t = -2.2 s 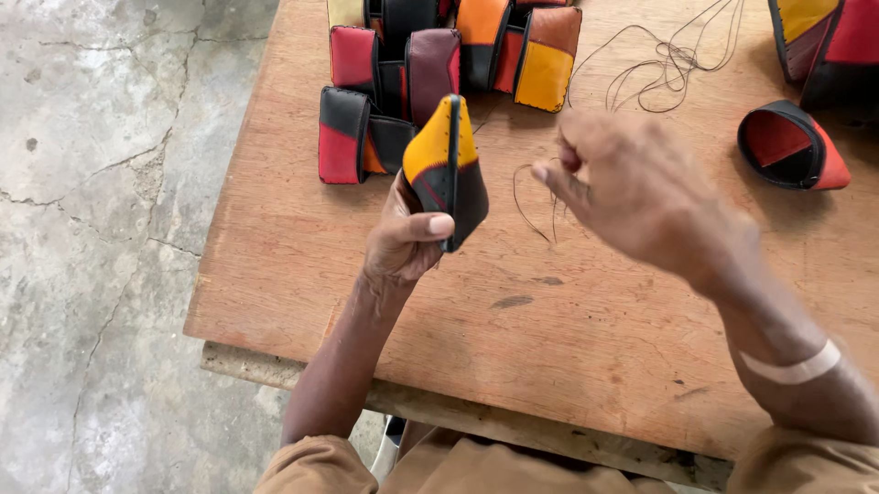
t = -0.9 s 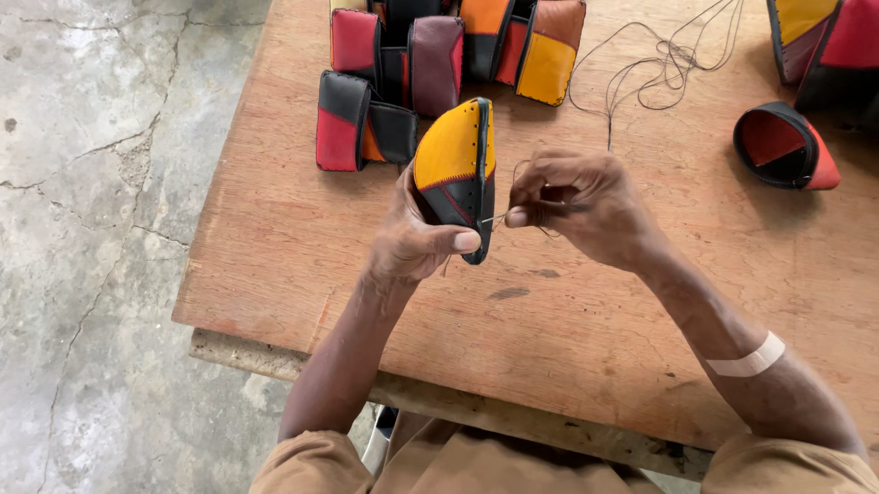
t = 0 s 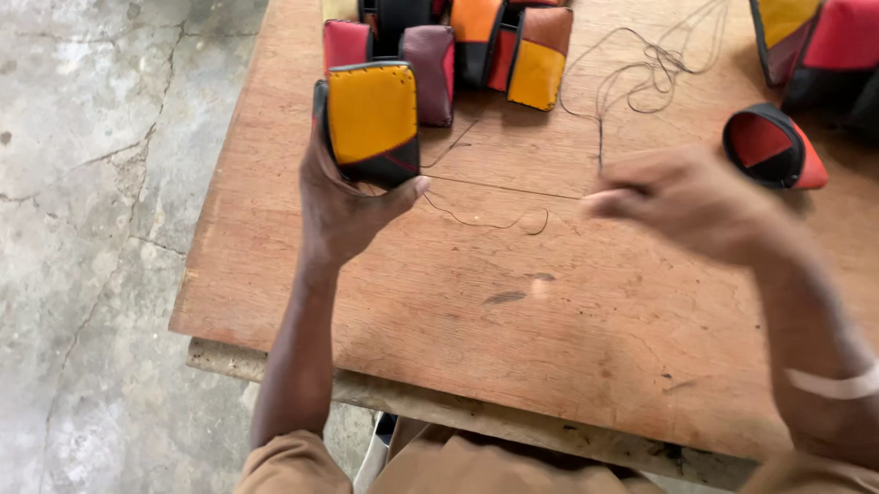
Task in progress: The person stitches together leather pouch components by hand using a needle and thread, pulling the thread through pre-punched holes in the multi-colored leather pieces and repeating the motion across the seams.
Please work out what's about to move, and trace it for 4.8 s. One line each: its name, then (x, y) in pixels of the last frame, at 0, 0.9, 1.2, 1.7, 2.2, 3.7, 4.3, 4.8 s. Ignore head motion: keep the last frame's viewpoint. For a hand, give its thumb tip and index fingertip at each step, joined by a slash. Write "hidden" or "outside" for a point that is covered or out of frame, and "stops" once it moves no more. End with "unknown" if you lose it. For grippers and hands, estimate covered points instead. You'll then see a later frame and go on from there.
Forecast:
yellow and black leather pouch: (372, 123) (406, 124) (447, 141) (439, 125) (500, 182) (462, 187) (473, 201) (471, 175)
needle with dark thread: (582, 199) (826, 48) (597, 115) (498, 207) (528, 67) (499, 219) (505, 223) (496, 215)
left hand: (426, 183)/(372, 111) (459, 186)/(417, 114) (466, 180)/(442, 133) (474, 164)/(453, 130) (497, 224)/(505, 164) (486, 235)/(481, 180) (489, 254)/(492, 182) (499, 236)/(482, 136)
right hand: (590, 202)/(587, 211) (775, 58)/(754, 63) (635, 146)/(616, 137) (503, 228)/(493, 192) (544, 29)/(580, 67) (509, 229)/(501, 209) (520, 223)/(522, 211) (489, 222)/(486, 216)

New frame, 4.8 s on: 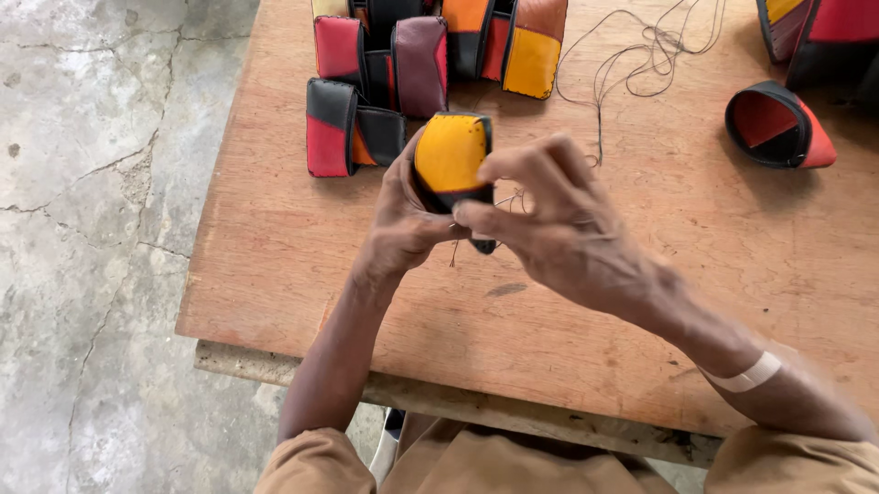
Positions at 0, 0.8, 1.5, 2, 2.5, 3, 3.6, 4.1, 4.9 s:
yellow and black leather pouch: (455, 170) (372, 134) (386, 131) (391, 138) (413, 142) (485, 203) (433, 201) (446, 212) (458, 221)
needle with dark thread: (481, 210) (551, 143) (624, 73) (593, 108) (529, 126) (504, 171) (479, 217) (474, 225) (490, 239)
left hand: (485, 231)/(464, 130) (429, 180)/(369, 110) (428, 165)/(364, 117) (427, 168)/(376, 126) (455, 189)/(412, 110) (495, 230)/(490, 167) (453, 231)/(447, 193) (466, 240)/(462, 194) (471, 260)/(482, 201)

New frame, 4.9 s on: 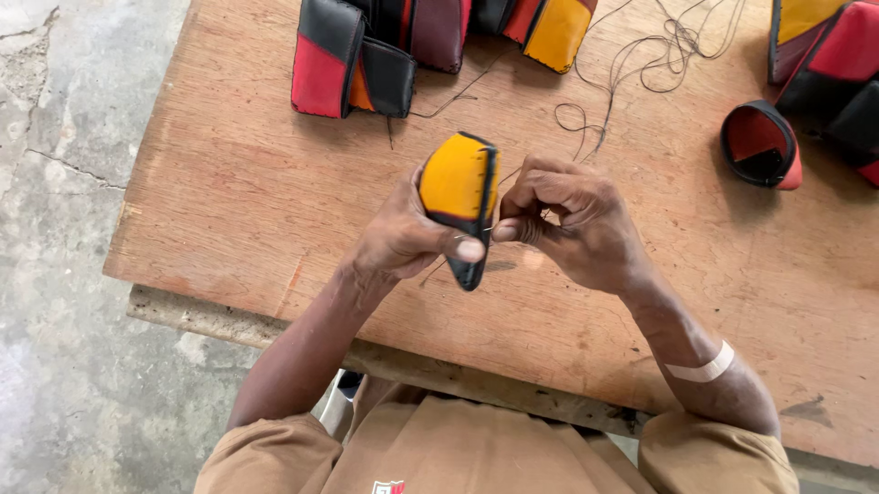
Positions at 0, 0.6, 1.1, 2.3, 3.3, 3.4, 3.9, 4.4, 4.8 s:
yellow and black leather pouch: (460, 203) (483, 183) (482, 151) (418, 150) (482, 225) (475, 216) (462, 187) (468, 193) (478, 201)
needle with dark thread: (492, 228) (483, 220) (496, 211) hidden (498, 168) (498, 168) (508, 198) (509, 205) (515, 213)
left hand: (472, 251)/(486, 183) (509, 237)/(518, 134) (513, 188)/(513, 101) (464, 197)/(450, 96) (501, 233)/(504, 153) (495, 228)/(497, 138) (471, 213)/(467, 100) (489, 228)/(488, 115) (499, 237)/(509, 133)
right hand: (492, 237)/(506, 224) (517, 208)/(523, 193) (507, 213)/(504, 212) unknown

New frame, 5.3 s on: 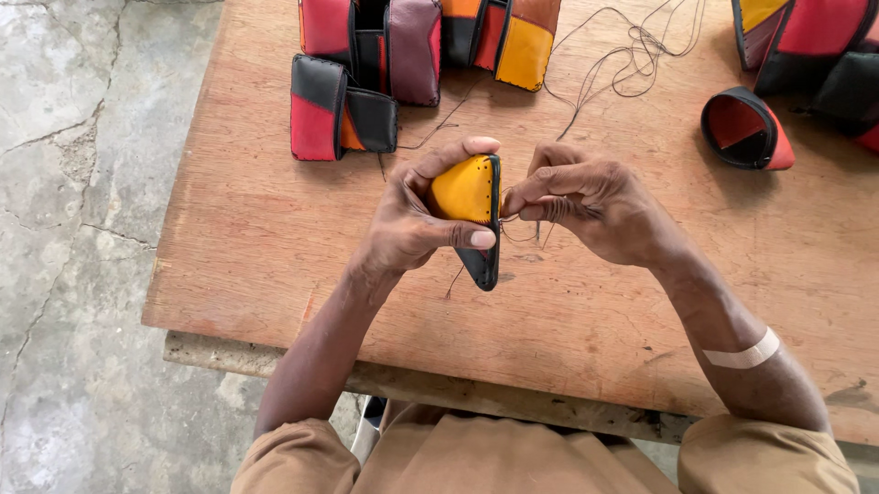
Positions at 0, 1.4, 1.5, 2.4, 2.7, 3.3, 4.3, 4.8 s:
yellow and black leather pouch: (466, 214) (381, 152) (389, 159) (400, 149) (414, 159) (471, 218) (449, 184) (458, 195)
needle with dark thread: (505, 215) (822, 89) (751, 98) (612, 78) (500, 129) (482, 120) (482, 180) (499, 184)
left hand: (487, 246)/(492, 151) (434, 185)/(397, 90) (443, 183)/(413, 92) (449, 178)/(435, 94) (423, 151)/(429, 81) (488, 216)/(492, 141) (463, 196)/(459, 114) (475, 211)/(475, 130)
right hand: (525, 222)/(506, 210) (778, 85)/(804, 96) (743, 97)/(755, 94) (635, 88)/(638, 83) (487, 152)/(503, 171) (482, 83)/(518, 117) (495, 188)/(485, 171) (511, 178)/(515, 171)

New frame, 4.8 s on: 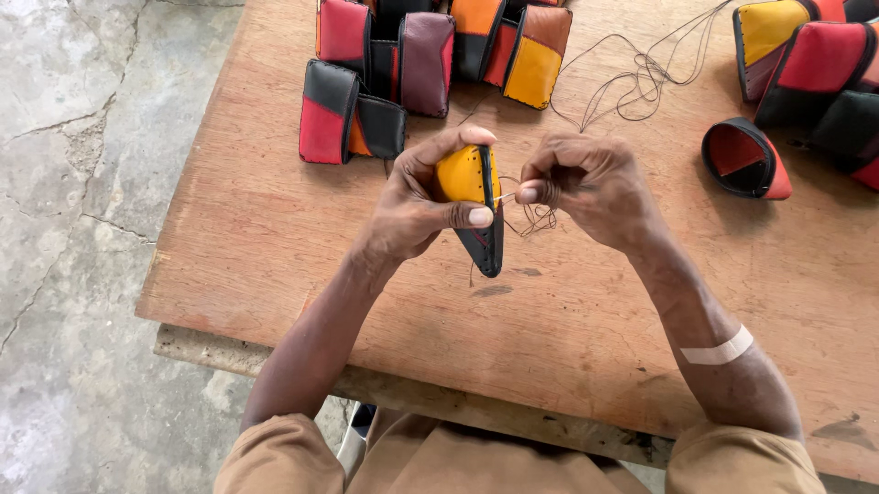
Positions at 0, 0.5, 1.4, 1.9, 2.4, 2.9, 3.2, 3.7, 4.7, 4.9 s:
yellow and black leather pouch: (470, 203) (463, 198) (468, 202) (446, 176) (413, 162) (437, 168) (411, 163) (447, 187) (449, 200) (450, 203)
needle with dark thread: (507, 196) (505, 195) (498, 202) (492, 187) (679, 133) (482, 190) (723, 100) (521, 141) (479, 189) (481, 192)
left hand: (486, 220)/(490, 143) (484, 219)/(486, 139) (486, 221)/(497, 140) (482, 200)/(478, 127) (448, 194)/(437, 111) (474, 204)/(469, 120) (453, 194)/(442, 116) (465, 196)/(469, 107) (456, 200)/(455, 133) (459, 207)/(462, 139)
right hand: (519, 192)/(523, 185) (515, 200)/(524, 192) (489, 208)/(501, 184) (512, 200)/(503, 193) (687, 137)/(697, 127) (505, 193)/(504, 186) (706, 90)/(708, 85) (539, 135)/(559, 176) (489, 205)/(482, 179) (492, 205)/(485, 185)

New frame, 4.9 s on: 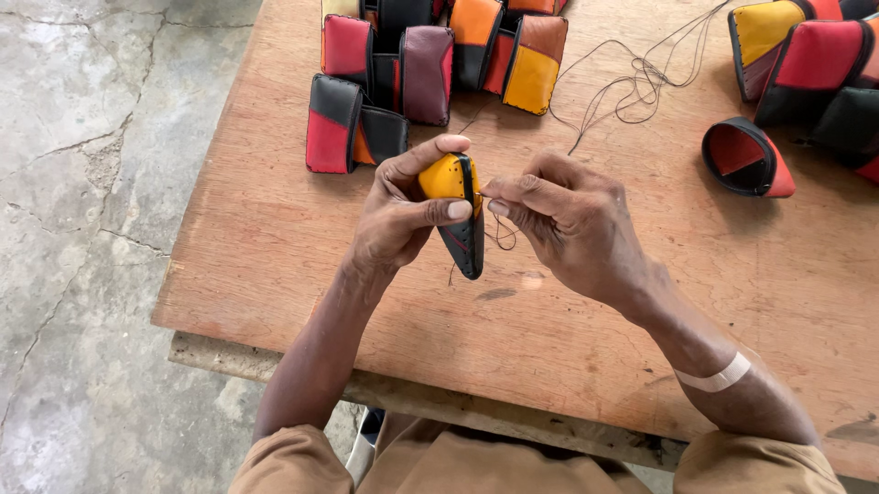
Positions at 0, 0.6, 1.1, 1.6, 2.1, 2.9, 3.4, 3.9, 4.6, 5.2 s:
yellow and black leather pouch: (455, 209) (469, 221) (464, 217) (471, 237) (472, 228) (374, 175) (399, 176) (394, 175) (437, 218) (431, 200)
needle with dark thread: (483, 196) (505, 205) (505, 204) (497, 218) (499, 220) (602, 215) (545, 196) (536, 148) (490, 126) (505, 146)
left hand: (463, 211)/(465, 146) (481, 234)/(489, 167) (478, 225)/(486, 159) (472, 242)/(489, 180) (488, 239)/(499, 178) (412, 185)/(399, 130) (437, 191)/(423, 132) (439, 189)/(426, 129) (427, 205)/(452, 152) (434, 174)/(435, 137)
right hand: (495, 209)/(487, 189) (518, 200)/(522, 193) (514, 209)/(512, 199) (510, 218)/(514, 209) (505, 224)/(507, 217) (598, 215)/(604, 222) (576, 200)/(579, 188) (550, 137)/(548, 140) (453, 134)/(520, 133) (513, 148)/(532, 168)

